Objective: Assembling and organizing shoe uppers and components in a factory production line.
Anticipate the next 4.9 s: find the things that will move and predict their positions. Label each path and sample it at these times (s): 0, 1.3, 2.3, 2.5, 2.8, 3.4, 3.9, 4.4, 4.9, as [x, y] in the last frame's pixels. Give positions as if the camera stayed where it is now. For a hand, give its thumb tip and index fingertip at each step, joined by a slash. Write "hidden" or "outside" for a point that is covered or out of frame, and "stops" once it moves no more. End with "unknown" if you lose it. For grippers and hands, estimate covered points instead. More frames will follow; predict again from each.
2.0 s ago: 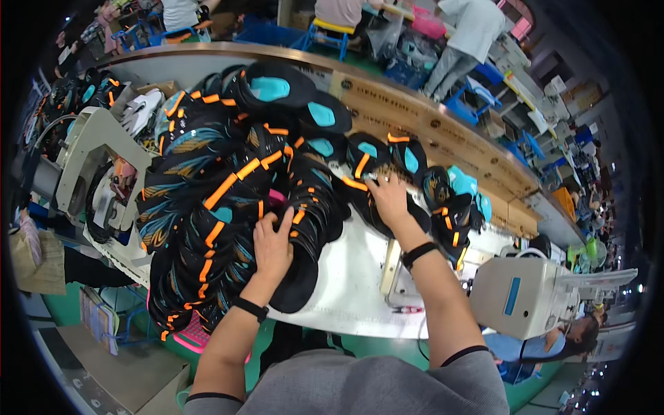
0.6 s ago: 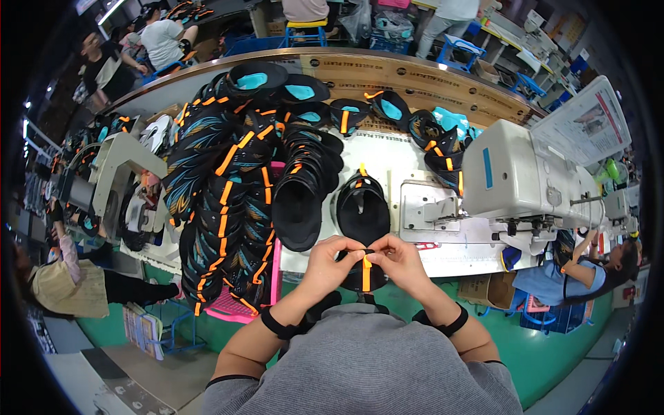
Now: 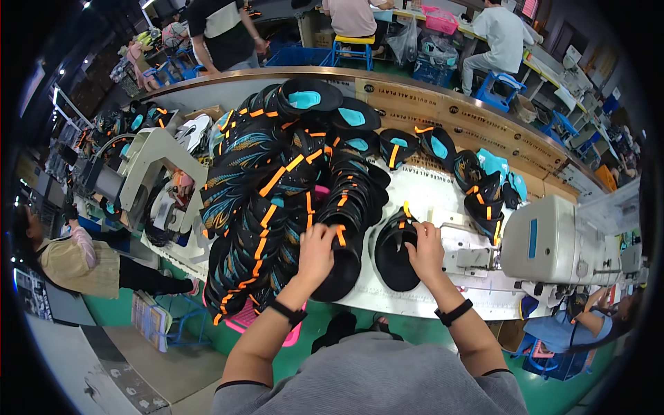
black shoe upper with orange tab: [397, 259] [360, 305] hidden hidden hidden hidden hidden hidden hidden
black shoe upper with orange tab: [400, 226] [400, 226] [393, 297] [393, 305] [387, 311] [341, 289] [341, 264] stops
black shoe upper with orange tab: [470, 171] [470, 171] [470, 171] [470, 171] [470, 171] [470, 171] [474, 171] [455, 173] [420, 200]
black shoe upper with orange tab: hidden hidden hidden hidden hidden hidden hidden [438, 196] [413, 232]
black shoe upper with orange tab: hidden hidden hidden hidden hidden hidden hidden [427, 223] [388, 268]
left hand: [327, 247]/[336, 226] [351, 294]/[362, 274] [391, 266]/[396, 269] [394, 280]/[398, 281] [389, 291]/[389, 290] [326, 292]/[333, 267] [329, 260]/[325, 231] [327, 262]/[323, 232] [325, 254]/[320, 226]
right hand: [411, 239]/[416, 229] [386, 271]/[382, 270] [417, 308]/[419, 289] [421, 287]/[413, 281] [405, 290]/[402, 287] [401, 264]/[407, 240] [481, 202]/[482, 184] [442, 192]/[454, 185] [424, 207]/[424, 206]

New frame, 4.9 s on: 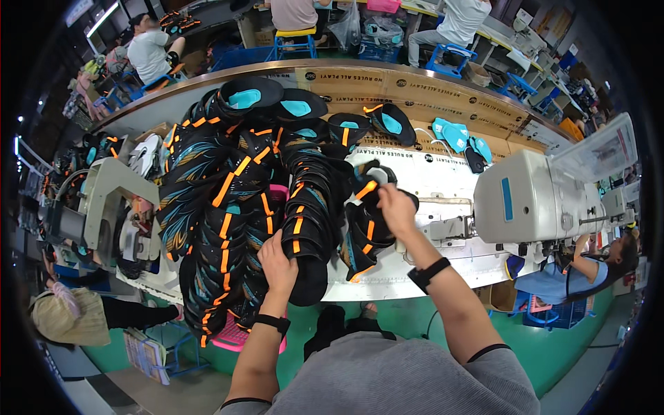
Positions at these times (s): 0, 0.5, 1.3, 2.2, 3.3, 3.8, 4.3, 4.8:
black shoe upper with orange tab: [376, 185] [381, 318] [319, 326] hidden hidden hidden hidden hidden
black shoe upper with orange tab: [376, 218] [392, 221] [392, 221] [393, 260] [345, 322] [311, 247] hidden hidden
black shoe upper with orange tab: hidden [379, 244] [379, 244] [379, 244] [379, 244] [390, 221] [406, 281] [401, 343]
left hand: [291, 257]/[279, 231] [376, 293]/[380, 279] [305, 327]/[302, 302] [366, 256]/[369, 249] [337, 333]/[335, 302] [298, 241]/[297, 216] [382, 269]/[384, 266] [388, 318]/[384, 313]
right hand: [381, 191]/[381, 190] [401, 298]/[398, 300] [340, 296]/[339, 298] [406, 276]/[404, 276] [351, 293]/[348, 294] [399, 230]/[401, 233] [418, 283]/[413, 281] [403, 321]/[403, 318]

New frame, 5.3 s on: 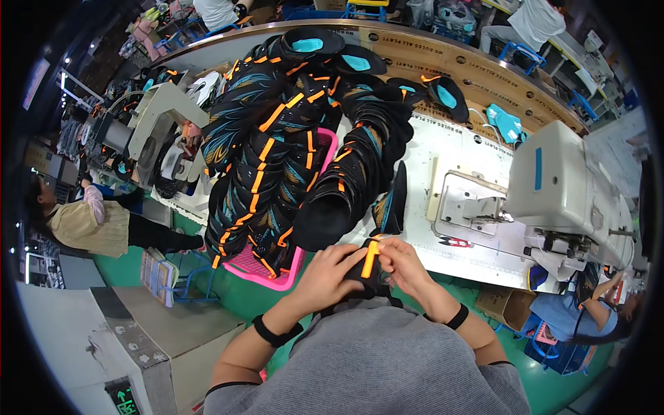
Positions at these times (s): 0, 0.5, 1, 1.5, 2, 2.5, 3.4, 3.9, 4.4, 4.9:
long stack of black shoe uppers: [360, 161] [360, 161] [360, 161] [360, 161] [354, 163] [375, 160] hidden hidden hidden [632, 253]
black shoe upper with orange tab: [365, 270] [333, 209] hidden hidden hidden hidden hidden hidden hidden hidden
black shoe upper with orange tab: [391, 205] [402, 208] [396, 246] [364, 269] [331, 236] hidden hidden hidden hidden hidden
left hand: [356, 281]/[366, 250] [327, 192]/[332, 174] [388, 238]/[389, 229] [363, 250]/[359, 242] [327, 218]/[326, 201] [342, 206]/[334, 172] [388, 204]/[362, 160] unknown
right hand: [380, 246]/[378, 246] [414, 221]/[414, 231] [419, 257]/[415, 264] [372, 246]/[375, 243] [364, 126]/[357, 103] [391, 137]/[397, 103] unknown

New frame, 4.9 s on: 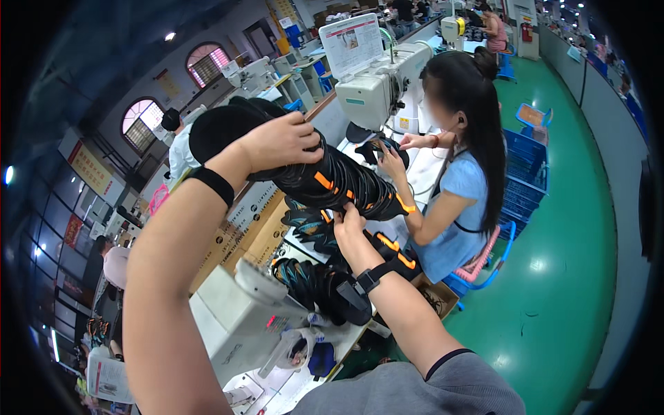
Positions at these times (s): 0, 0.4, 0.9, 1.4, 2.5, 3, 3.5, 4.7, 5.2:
long stack of black shoe uppers: [322, 176] [336, 179] [345, 192] [351, 202] [345, 205] stops
short stack of black shoe uppers: [324, 288] [324, 288] [324, 288] [324, 288] [315, 291] [311, 260] outside outside hidden
left hand: [299, 151]/[320, 151] [325, 153]/[339, 157] [325, 175]/[333, 174] [316, 193]/[331, 179] [280, 288]/[272, 290] [267, 229]/[266, 214] outside [233, 403]/[222, 394] outside/[246, 411]
right hand: [346, 200]/[351, 204] [354, 214]/[359, 226] [361, 222]/[362, 227] [400, 248]/[398, 240] [309, 305]/[317, 295] [295, 284]/[302, 270] outside outside/[246, 404] outside

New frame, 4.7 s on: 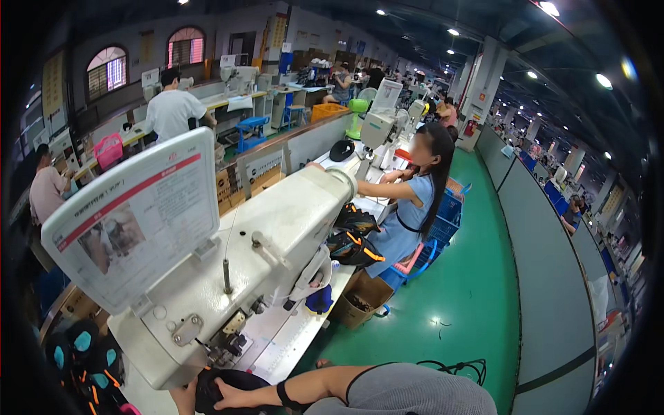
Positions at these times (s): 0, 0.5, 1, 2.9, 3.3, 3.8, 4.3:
short stack of black shoe uppers: [228, 394] hidden hidden [134, 388] stops
black shoe upper with orange tab: hidden hidden hidden [176, 410] outside outside outside
left hand: [192, 381]/[175, 369] [232, 402]/[214, 389] [213, 407]/[208, 399] outside outside outside outside
right hand: [215, 407]/[210, 382] [232, 394]/[222, 394] [231, 395]/[223, 378] [169, 388]/[161, 386] [198, 413]/[196, 412] outside [158, 374]/[147, 365]

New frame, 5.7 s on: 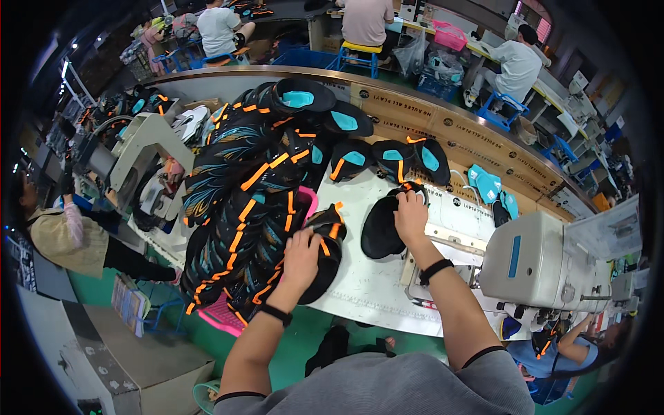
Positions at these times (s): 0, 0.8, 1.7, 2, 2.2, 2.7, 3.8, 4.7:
black shoe upper with orange tab: [317, 268] [332, 251] hidden hidden hidden hidden hidden hidden
black shoe upper with orange tab: [385, 226] [382, 290] [325, 247] [324, 240] [324, 240] [324, 240] hidden hidden
black shoe upper with orange tab: hidden [399, 221] [388, 225] [382, 270] [399, 300] [380, 319] [336, 250] hidden
black shoe upper with orange tab: hidden hidden [411, 206] [411, 206] [411, 206] [411, 206] [386, 286] [347, 286]
left hand: [312, 252]/[318, 237] [388, 275]/[387, 275] [332, 225]/[331, 196] [377, 240]/[382, 240] [394, 269]/[399, 268] [375, 296]/[369, 291] [391, 269]/[393, 267] [342, 271]/[344, 254]
right hand: [398, 210]/[400, 200] [401, 278]/[400, 274] [411, 219]/[411, 206] [403, 280]/[404, 263] [409, 282]/[408, 272] [379, 291]/[381, 285] [429, 288]/[423, 277] [393, 335]/[386, 332]

